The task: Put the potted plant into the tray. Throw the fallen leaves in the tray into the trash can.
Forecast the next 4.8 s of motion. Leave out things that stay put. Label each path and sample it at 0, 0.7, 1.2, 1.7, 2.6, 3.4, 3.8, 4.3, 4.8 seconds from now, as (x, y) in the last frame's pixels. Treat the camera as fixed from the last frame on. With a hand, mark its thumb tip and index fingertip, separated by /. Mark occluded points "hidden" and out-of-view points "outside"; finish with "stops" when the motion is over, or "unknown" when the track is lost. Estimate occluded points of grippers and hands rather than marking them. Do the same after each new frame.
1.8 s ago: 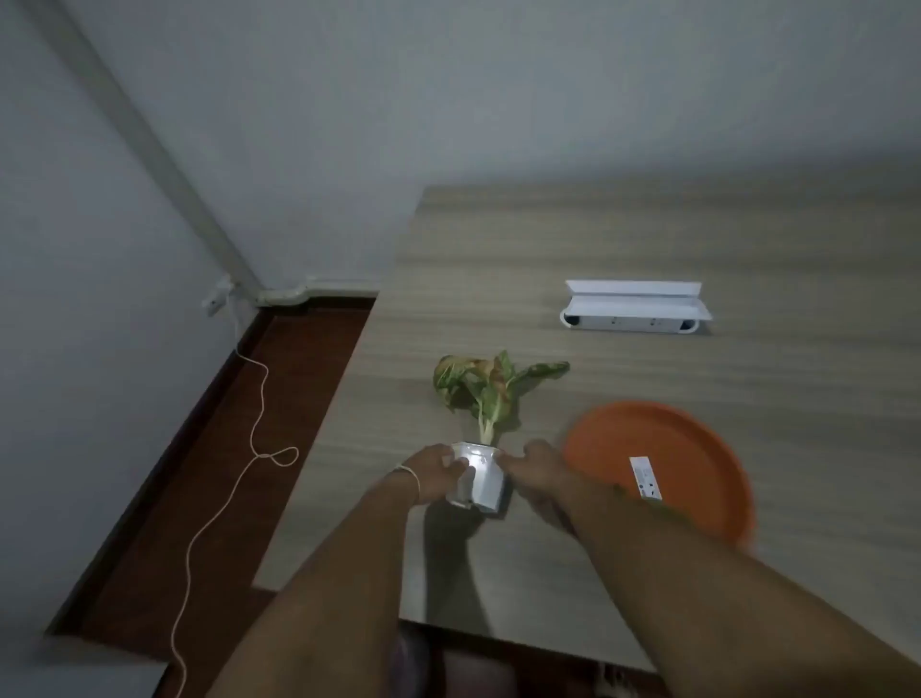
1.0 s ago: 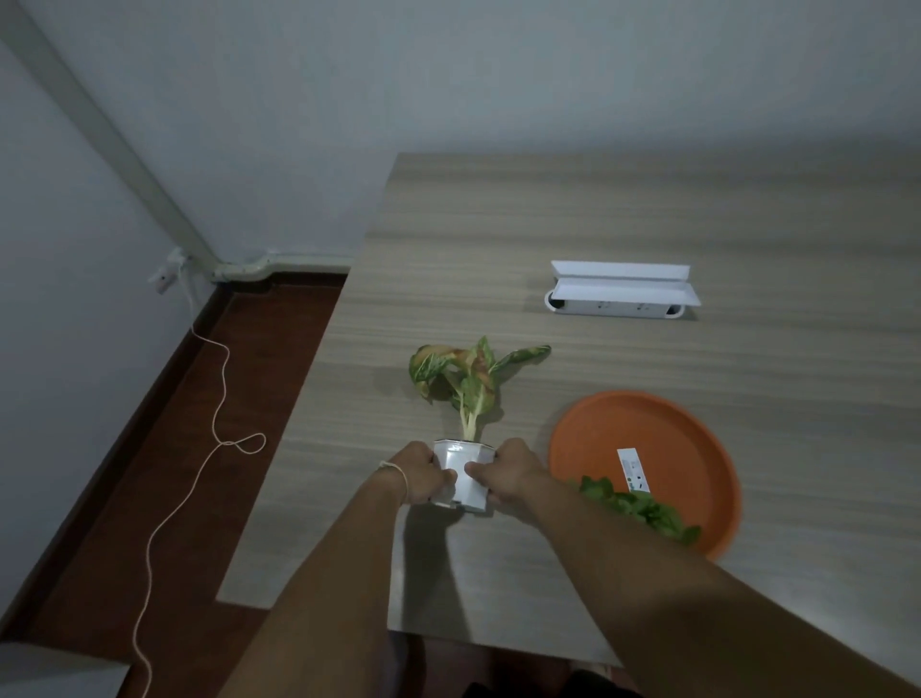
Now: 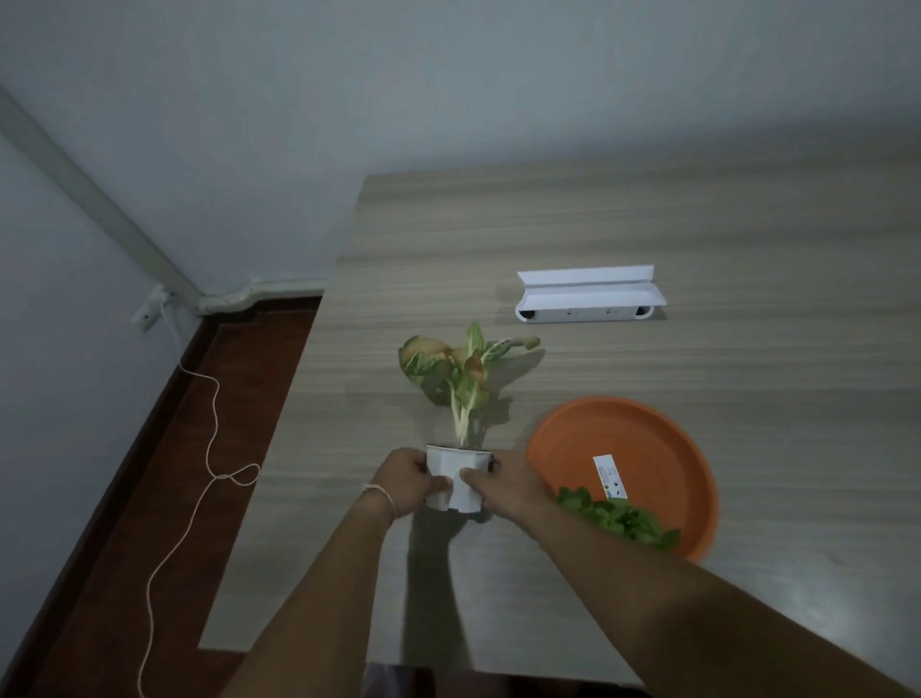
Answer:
potted plant in white pot: (460, 425) (619, 357) (622, 377) (614, 384) stops
small bunch of green leaves: hidden hidden hidden hidden (607, 482) (569, 491) (339, 625) outside outside
small bunch of green leaves: hidden hidden hidden hidden (627, 510) (630, 482) (478, 524) outside outside
left hand: (448, 484)/(442, 478) (604, 436)/(586, 407) (606, 443)/(599, 431) (599, 479)/(577, 438) (567, 500)/(578, 498) (543, 501)/(539, 495) (384, 579)/(378, 578) outside outside
right hand: (464, 472)/(470, 470) (622, 418)/(631, 392) (624, 440)/(636, 404) (630, 491)/(641, 475) (640, 512)/(625, 503) (633, 487)/(627, 484) (483, 528)/(483, 530) outside outside

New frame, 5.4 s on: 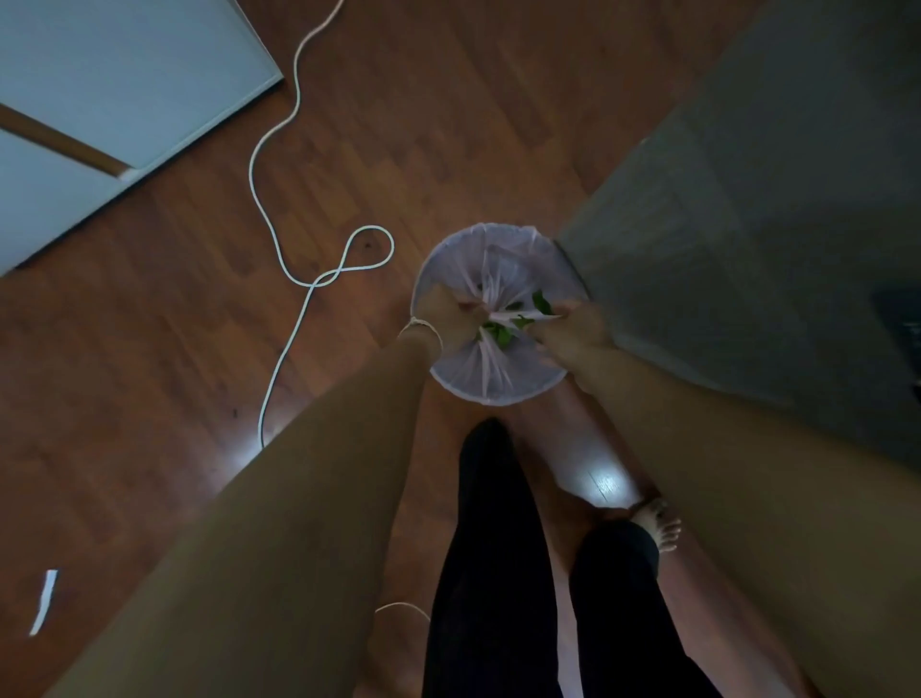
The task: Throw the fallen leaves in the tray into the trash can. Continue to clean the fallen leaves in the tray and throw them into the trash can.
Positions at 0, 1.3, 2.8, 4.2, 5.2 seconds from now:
small bunch of green leaves: (538, 305) (536, 351) hidden hidden hidden
left hand: (485, 312)/(480, 323) (477, 269)/(470, 260) unknown
right hand: (521, 327)/(528, 323) (564, 263)/(553, 263) unknown

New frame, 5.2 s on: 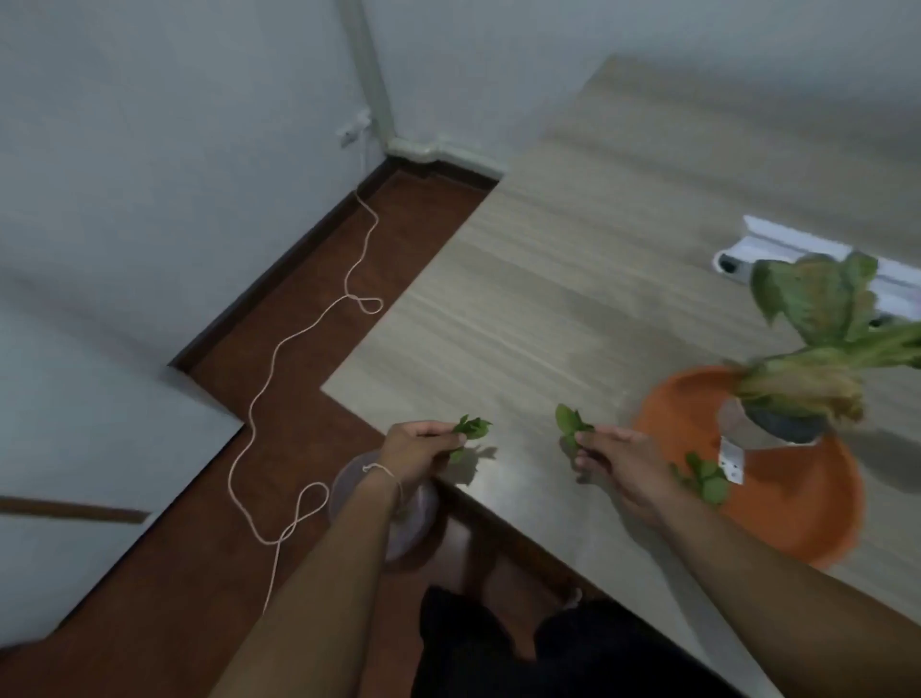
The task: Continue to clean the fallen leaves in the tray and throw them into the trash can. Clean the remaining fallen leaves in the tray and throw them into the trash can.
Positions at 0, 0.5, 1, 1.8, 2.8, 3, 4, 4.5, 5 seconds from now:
small bunch of green leaves: (468, 432) (288, 470) (341, 504) (360, 504) (353, 502) (351, 502) hidden hidden hidden
small bunch of green leaves: (571, 425) (321, 453) (372, 495) (390, 495) hidden hidden hidden hidden hidden
left hand: (467, 444)/(463, 436) (285, 484)/(283, 478) (350, 510)/(346, 513) (365, 509)/(362, 506) (357, 511)/(355, 507) (359, 519)/(358, 513) (305, 396)/(309, 400) (460, 364)/(459, 362) (661, 439)/(659, 424)
right hand: (575, 437)/(574, 436) (328, 467)/(326, 466) (376, 500)/(376, 502) (385, 498)/(391, 491) (387, 520)/(390, 516) (388, 518)/(390, 516) (348, 408)/(354, 406) (575, 396)/(572, 393) (758, 487)/(753, 481)

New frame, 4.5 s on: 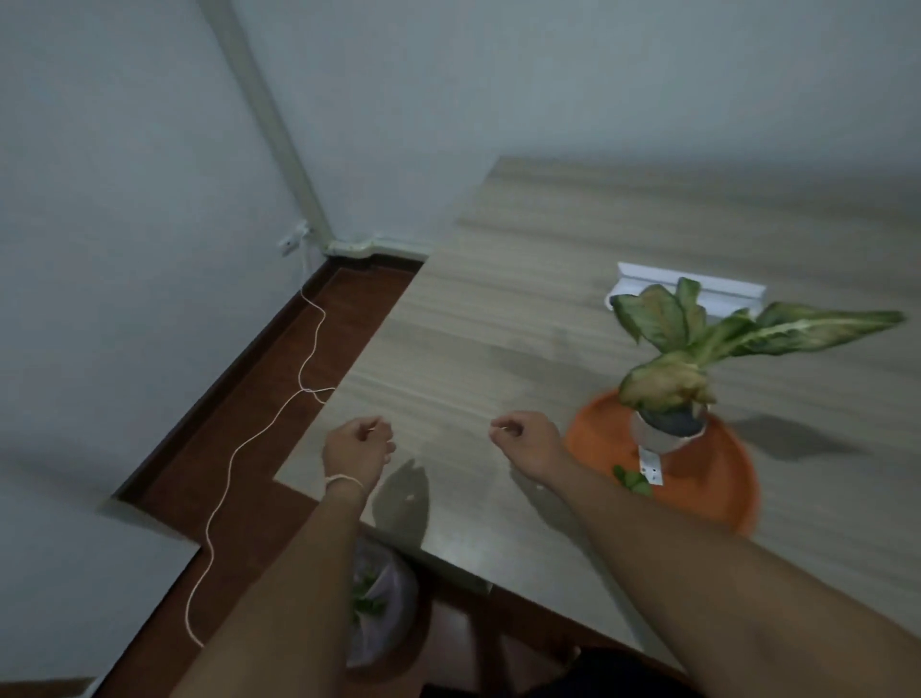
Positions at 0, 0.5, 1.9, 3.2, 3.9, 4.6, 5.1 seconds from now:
small bunch of green leaves: hidden (620, 493) (624, 487) (622, 468) (567, 462) (234, 601) (265, 609)
small bunch of green leaves: hidden (642, 506) (668, 506) (704, 481) (676, 467) (296, 534) (303, 590)
left hand: (387, 427)/(387, 426) (570, 456)/(568, 444) (619, 514)/(624, 468) (612, 464)/(620, 457) (569, 465)/(572, 459) (228, 608)/(232, 596) (269, 613)/(271, 609)
right hand: (491, 435)/(491, 433) (659, 480)/(658, 477) (676, 533)/(659, 481) (697, 477)/(694, 475) (664, 461)/(666, 468) (294, 539)/(294, 539) (311, 587)/(306, 595)

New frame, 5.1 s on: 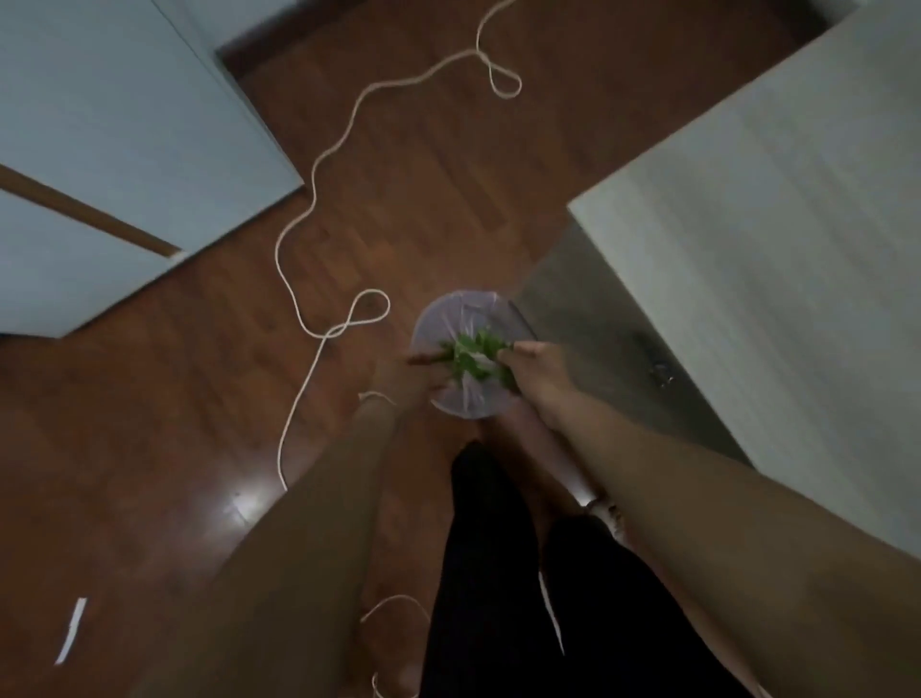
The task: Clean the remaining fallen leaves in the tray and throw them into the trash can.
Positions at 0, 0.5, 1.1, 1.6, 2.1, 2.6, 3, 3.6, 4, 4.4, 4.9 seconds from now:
small bunch of green leaves: (501, 363) (493, 362) (480, 344) hidden hidden hidden hidden hidden hidden hidden hidden
left hand: (461, 370)/(456, 360) (457, 370)/(456, 361) (450, 352)/(451, 350) (445, 315)/(446, 321) (671, 258)/(675, 252) outside outside outside outside outside outside
right hand: (500, 359)/(504, 373) (490, 356)/(496, 368) (474, 351)/(476, 356) (500, 323)/(497, 328) (886, 305)/(860, 275) outside outside outside outside outside outside

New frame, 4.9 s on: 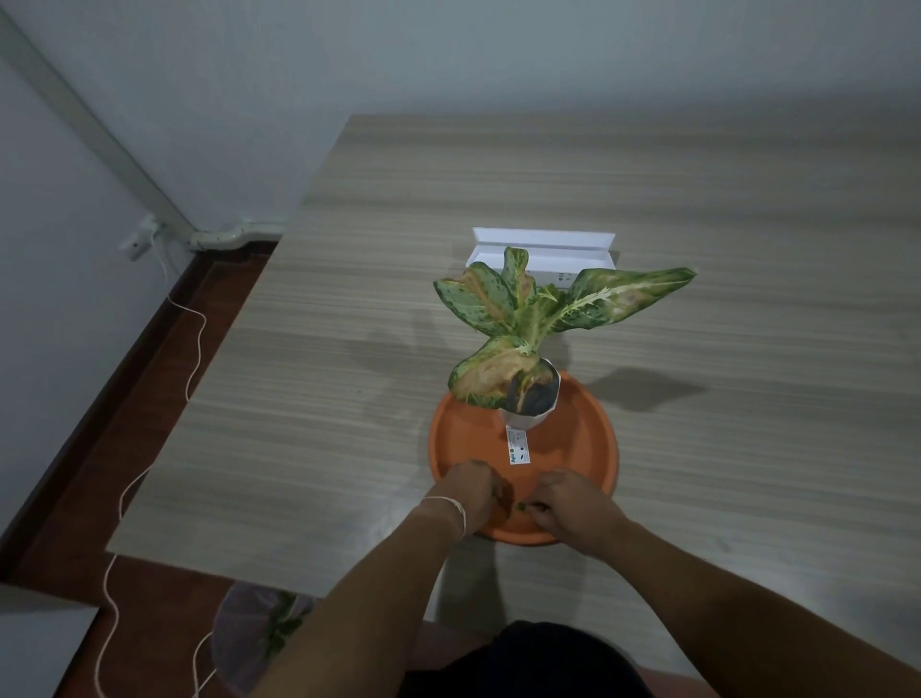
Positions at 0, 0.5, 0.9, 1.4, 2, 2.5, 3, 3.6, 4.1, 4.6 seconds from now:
green leaf scraps: (502, 499) (490, 495) (494, 497) (498, 496) (500, 499) (410, 463) (157, 597) outside outside hidden
green leaf scraps: (524, 505) (544, 448) (531, 503) (539, 509) (534, 506) (520, 446) (311, 513) (128, 654) (148, 631) hidden
left hand: (500, 495)/(504, 500) (480, 454)/(486, 459) (487, 496)/(488, 495) (495, 494)/(496, 482) (496, 496)/(495, 498) (411, 469)/(412, 466) (164, 604)/(161, 604) outside outside outside/(79, 688)
right hand: (528, 508)/(534, 518) (543, 443)/(545, 453) (536, 499)/(543, 506) (546, 511)/(538, 504) (540, 506)/(547, 516) (519, 455)/(520, 457) (301, 533)/(300, 536) (110, 678)/(99, 687) (125, 651)/(125, 655) (106, 634)/(113, 636)

